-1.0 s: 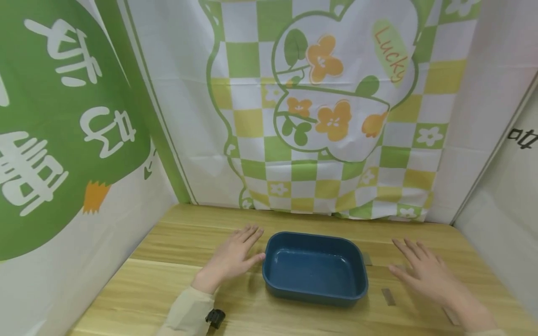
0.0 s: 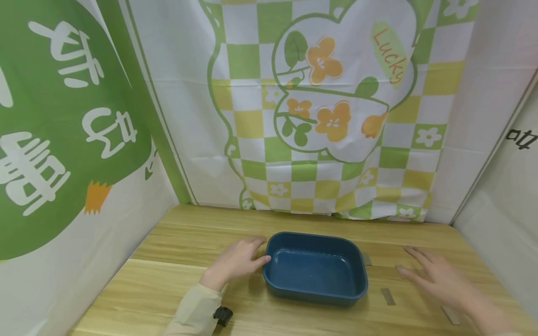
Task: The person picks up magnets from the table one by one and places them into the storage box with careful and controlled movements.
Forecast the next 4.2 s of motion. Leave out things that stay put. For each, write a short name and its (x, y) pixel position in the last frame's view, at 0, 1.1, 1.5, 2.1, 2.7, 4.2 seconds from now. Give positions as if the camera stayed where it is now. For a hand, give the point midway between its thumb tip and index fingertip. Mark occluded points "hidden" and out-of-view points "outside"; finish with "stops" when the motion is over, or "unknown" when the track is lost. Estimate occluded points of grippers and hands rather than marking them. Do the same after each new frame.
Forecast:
right hand: (393, 255) (409, 263) (414, 267) (421, 276) (426, 282) (436, 297)

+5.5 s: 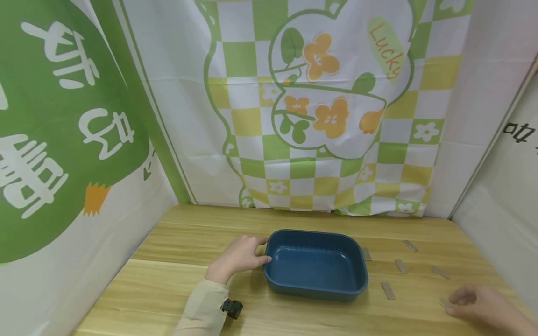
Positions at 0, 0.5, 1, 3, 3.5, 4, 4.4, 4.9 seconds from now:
flat silver rectangular magnet: (448, 306) (447, 305) (446, 304) (450, 304) (447, 297) (443, 290) (440, 285) (434, 280)

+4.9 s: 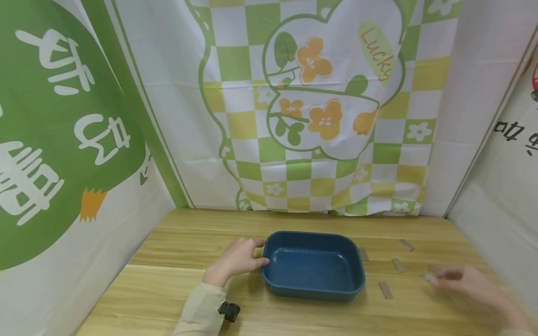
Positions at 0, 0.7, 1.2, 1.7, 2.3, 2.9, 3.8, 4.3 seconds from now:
flat silver rectangular magnet: (430, 278) (422, 272) (416, 268) (408, 264) (398, 260) (389, 257) (375, 250) (366, 247)
right hand: (422, 276) (412, 269) (406, 266) (399, 262) (390, 259) (380, 255) (367, 249) (358, 245)

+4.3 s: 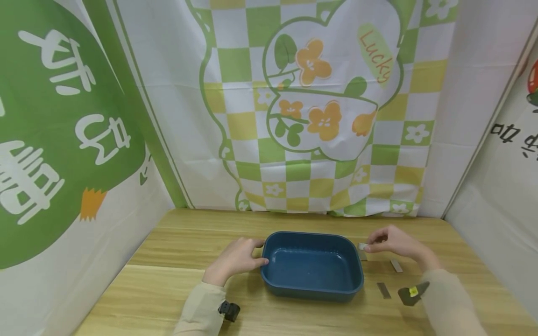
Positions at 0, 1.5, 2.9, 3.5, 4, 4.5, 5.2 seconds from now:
flat silver rectangular magnet: (365, 247) (338, 240) (316, 238) (309, 241) (303, 244) (298, 250) (293, 255)
right hand: (357, 245) (333, 239) (310, 237) (303, 240) (297, 243) (293, 248) (289, 251)

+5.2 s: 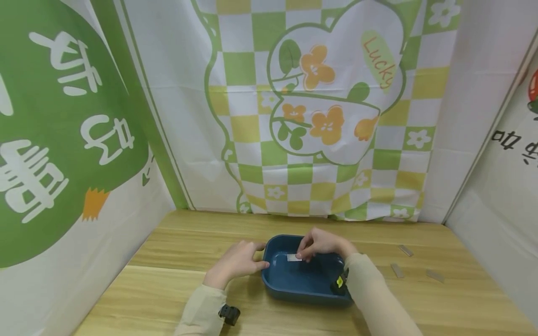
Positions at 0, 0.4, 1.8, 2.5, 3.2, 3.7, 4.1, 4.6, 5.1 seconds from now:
flat silver rectangular magnet: (294, 258) (298, 277) stops
right hand: (290, 254) (291, 249) (307, 241) (322, 238) (335, 239) (350, 242) (358, 242) (366, 242) (377, 245)

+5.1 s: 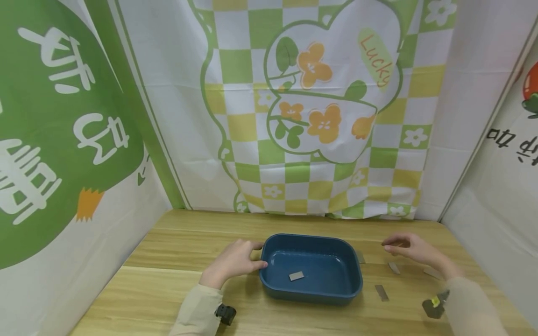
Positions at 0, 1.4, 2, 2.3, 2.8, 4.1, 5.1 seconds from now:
right hand: (375, 243) (403, 252) (414, 258) (418, 261) (421, 264) (422, 268) (421, 271)

